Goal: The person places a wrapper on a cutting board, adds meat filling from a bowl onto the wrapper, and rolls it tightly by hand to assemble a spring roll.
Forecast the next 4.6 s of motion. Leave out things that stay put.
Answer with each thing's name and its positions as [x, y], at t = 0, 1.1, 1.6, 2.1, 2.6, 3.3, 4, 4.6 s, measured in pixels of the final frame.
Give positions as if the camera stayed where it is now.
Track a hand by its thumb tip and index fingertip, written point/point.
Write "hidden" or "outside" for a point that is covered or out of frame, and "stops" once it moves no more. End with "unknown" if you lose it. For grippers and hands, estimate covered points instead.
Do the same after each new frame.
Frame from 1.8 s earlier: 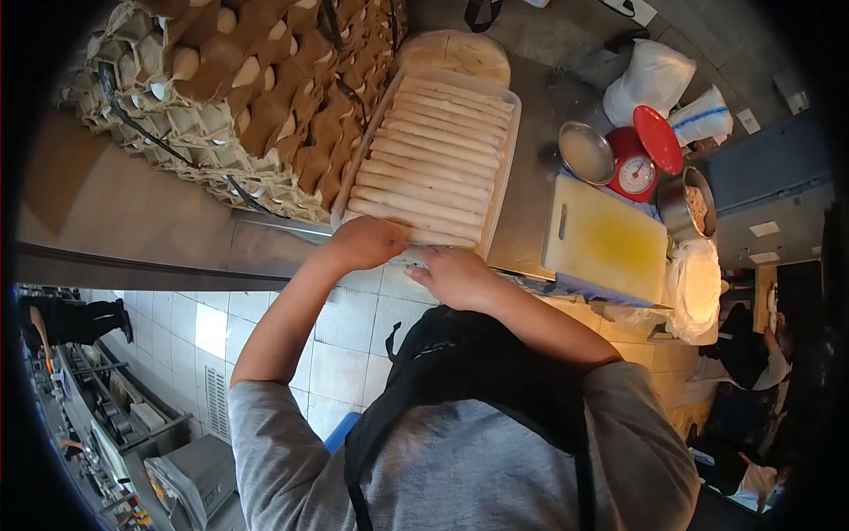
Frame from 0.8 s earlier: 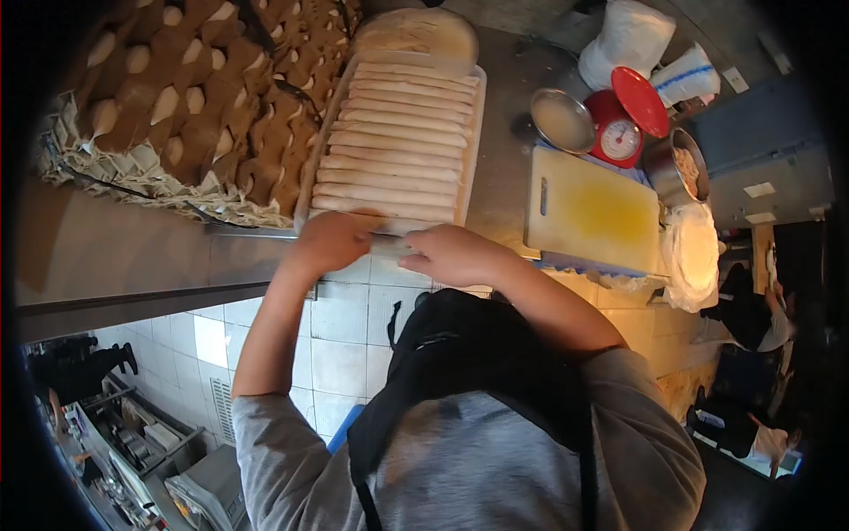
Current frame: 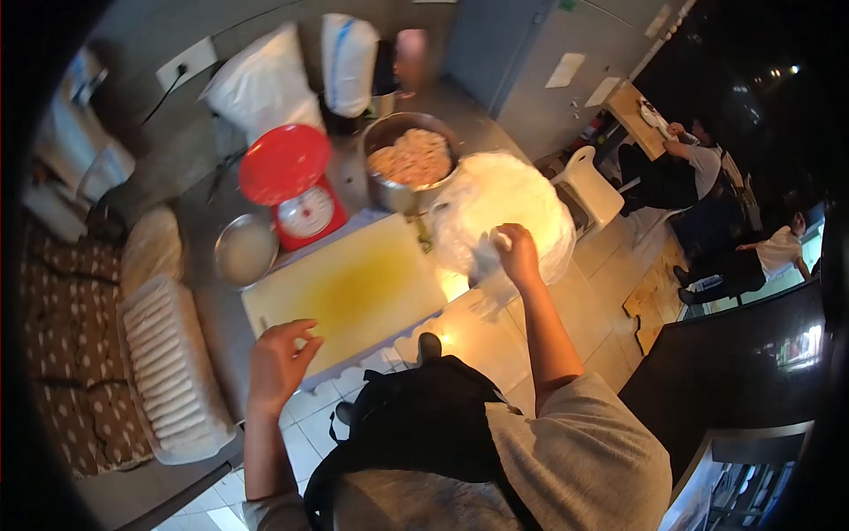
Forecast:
thin round spring roll wrapper: [504, 212] [610, 223] [511, 214] [357, 302] [347, 295] [358, 304] [354, 302] [347, 298]
left hand: [318, 342]/[312, 325] [517, 226]/[516, 197] [438, 218]/[466, 230] [307, 332]/[302, 319] [303, 338]/[288, 306] [306, 328]/[294, 301] [300, 328]/[288, 302] [318, 307]/[315, 290]
right hand: [494, 243]/[496, 232] [644, 213]/[641, 209] [582, 176]/[583, 169] [406, 283]/[410, 270] [362, 242]/[375, 236] [404, 275]/[402, 257] [412, 282]/[398, 260] [376, 251]/[375, 236]

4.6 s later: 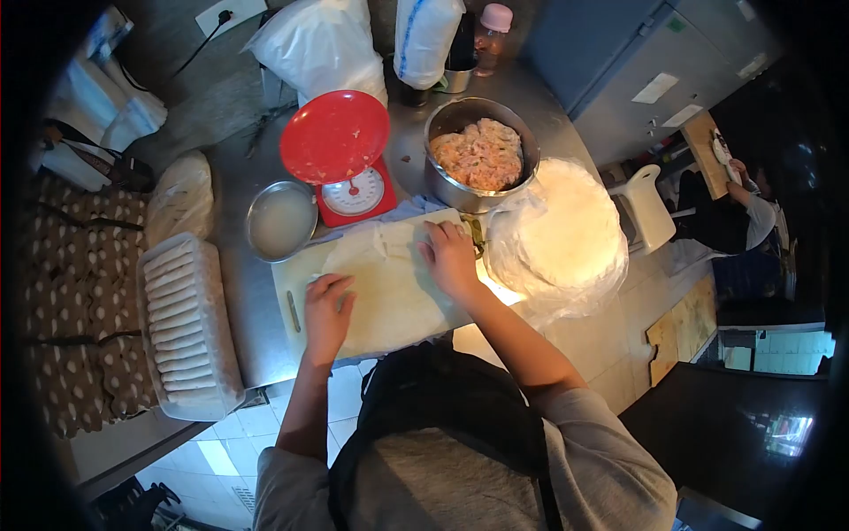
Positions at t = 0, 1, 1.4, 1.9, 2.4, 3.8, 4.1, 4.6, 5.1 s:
portion of minced meat filling: hidden hidden hidden [470, 167] [490, 122] [328, 136] [328, 136] [328, 136] [320, 157]
left hand: [352, 297]/[351, 280] [413, 283]/[405, 244] [452, 166]/[439, 160] [453, 166]/[438, 158] [403, 301]/[376, 271] [334, 384]/[324, 356] [340, 383]/[332, 354] [341, 375]/[333, 348] [331, 381]/[320, 353]
right hand: [424, 248]/[426, 232] [498, 225]/[491, 206] [478, 138]/[476, 120] [475, 186]/[462, 157] [480, 137]/[479, 123] [328, 99]/[323, 101] [409, 62]/[403, 51] [481, 117]/[485, 118] [315, 182]/[307, 157]

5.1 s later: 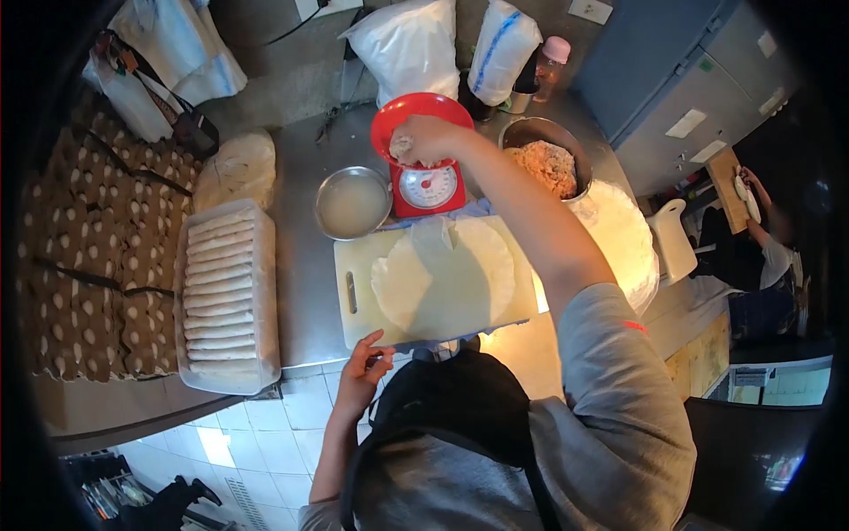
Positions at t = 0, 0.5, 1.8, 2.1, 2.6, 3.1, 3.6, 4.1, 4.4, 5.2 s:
portion of minced meat filling: [409, 146] [446, 285] [459, 281] [460, 280] [458, 280] [462, 278] [451, 283] [439, 285] [435, 289] [464, 278]
left hand: [389, 360]/[380, 332] [436, 311]/[420, 264] [441, 298]/[447, 269] [451, 298]/[450, 279] [485, 289]/[485, 264] [442, 297]/[447, 272] [411, 309]/[413, 284] [403, 311]/[398, 288] [413, 309]/[411, 289] [471, 288]/[473, 267]
right hand: [402, 167]/[395, 144] [459, 282]/[450, 268] [480, 285]/[471, 265] [481, 281]/[477, 274] [497, 281]/[492, 261] [485, 278]/[479, 262] [493, 286]/[486, 263] [420, 298]/[421, 295] [451, 289]/[448, 287] [489, 279]/[487, 267]

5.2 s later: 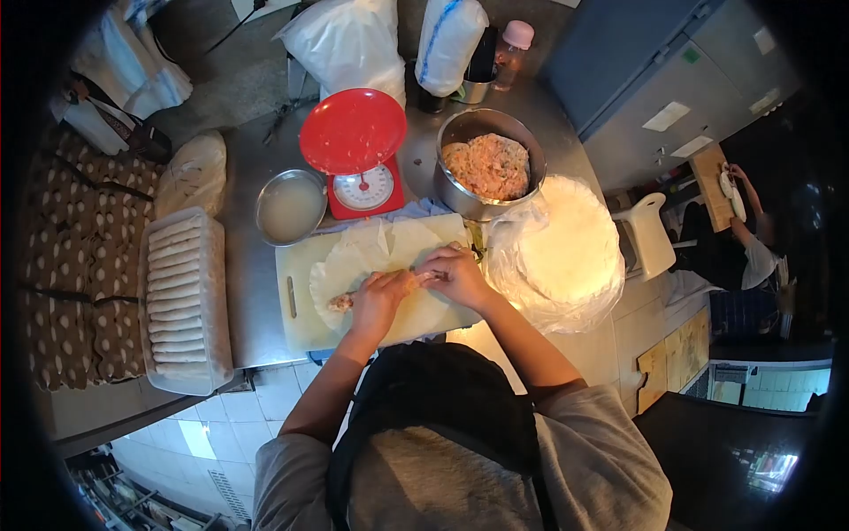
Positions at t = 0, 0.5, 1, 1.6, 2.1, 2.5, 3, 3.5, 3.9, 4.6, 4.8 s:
portion of minced meat filling: [398, 284] [400, 284] [388, 289] [378, 292] [388, 289] [386, 290] [385, 292] [396, 288] [390, 290] stops
left hand: [406, 295]/[407, 273] [378, 304]/[377, 283] [343, 321]/[338, 294] [375, 306]/[371, 292] [410, 294]/[408, 272] [430, 287]/[432, 269] [432, 285]/[429, 266] [357, 314]/[353, 294] [339, 322]/[335, 296] [370, 353]/[371, 338] [368, 343]/[371, 332]
right hand: [425, 285]/[422, 273] [442, 288]/[432, 265] [443, 283]/[436, 267] [389, 298]/[382, 294] [428, 289]/[422, 273] [449, 278]/[444, 263] [446, 281]/[443, 264] [441, 285]/[437, 266] [441, 286]/[437, 258] [444, 336]/[430, 313] [441, 337]/[425, 312]

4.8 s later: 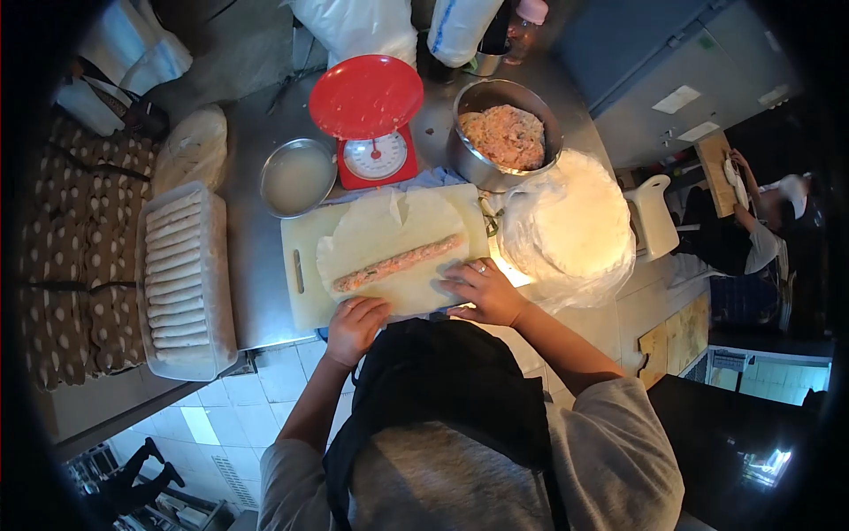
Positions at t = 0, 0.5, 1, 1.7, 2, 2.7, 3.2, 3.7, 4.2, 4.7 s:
left hand: [381, 317]/[385, 306] [373, 277]/[377, 257] [407, 273]/[404, 250] [372, 290]/[368, 269] [373, 298]/[367, 271] [347, 284]/[345, 261] [362, 243]/[371, 236] [365, 241]/[372, 231] [392, 252]/[403, 241] [400, 254]/[410, 234]
right hand: [457, 311]/[442, 284] [429, 234]/[429, 215] [426, 264]/[421, 256] [395, 281]/[381, 269] [395, 287]/[382, 271] [377, 294]/[370, 280] [366, 298]/[355, 291] [359, 311]/[344, 295] [442, 267]/[429, 251] [446, 275]/[435, 257]

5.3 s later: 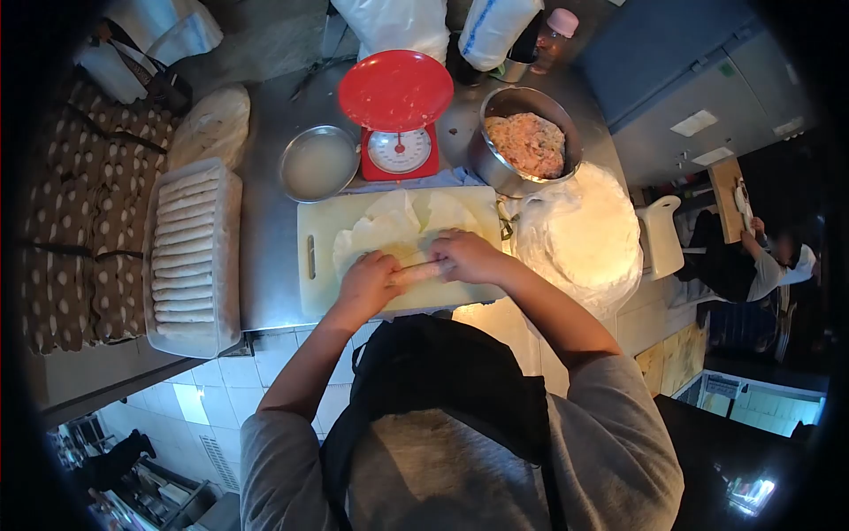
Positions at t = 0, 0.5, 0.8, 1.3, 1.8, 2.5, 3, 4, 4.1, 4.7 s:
thin round spring roll wrapper: [411, 250] [409, 252] [411, 255] [409, 242] [408, 247] [408, 246] [409, 241] [406, 250] [409, 261] [397, 265]
left hand: [400, 290]/[396, 272] [408, 292]/[405, 273] [401, 292]/[399, 273] [407, 286]/[417, 257] [399, 284]/[398, 262] [403, 279]/[405, 262] [397, 255]/[403, 241] [402, 281]/[405, 263] [392, 263]/[392, 243] [372, 233]/[372, 224]
right hand: [445, 279]/[438, 262] [434, 289]/[425, 266] [440, 289]/[434, 266] [444, 275]/[427, 256] [440, 274]/[430, 256] [431, 275]/[422, 257] [426, 261]/[417, 247] [427, 272]/[421, 254] [407, 241]/[401, 216] [319, 190]/[323, 165]

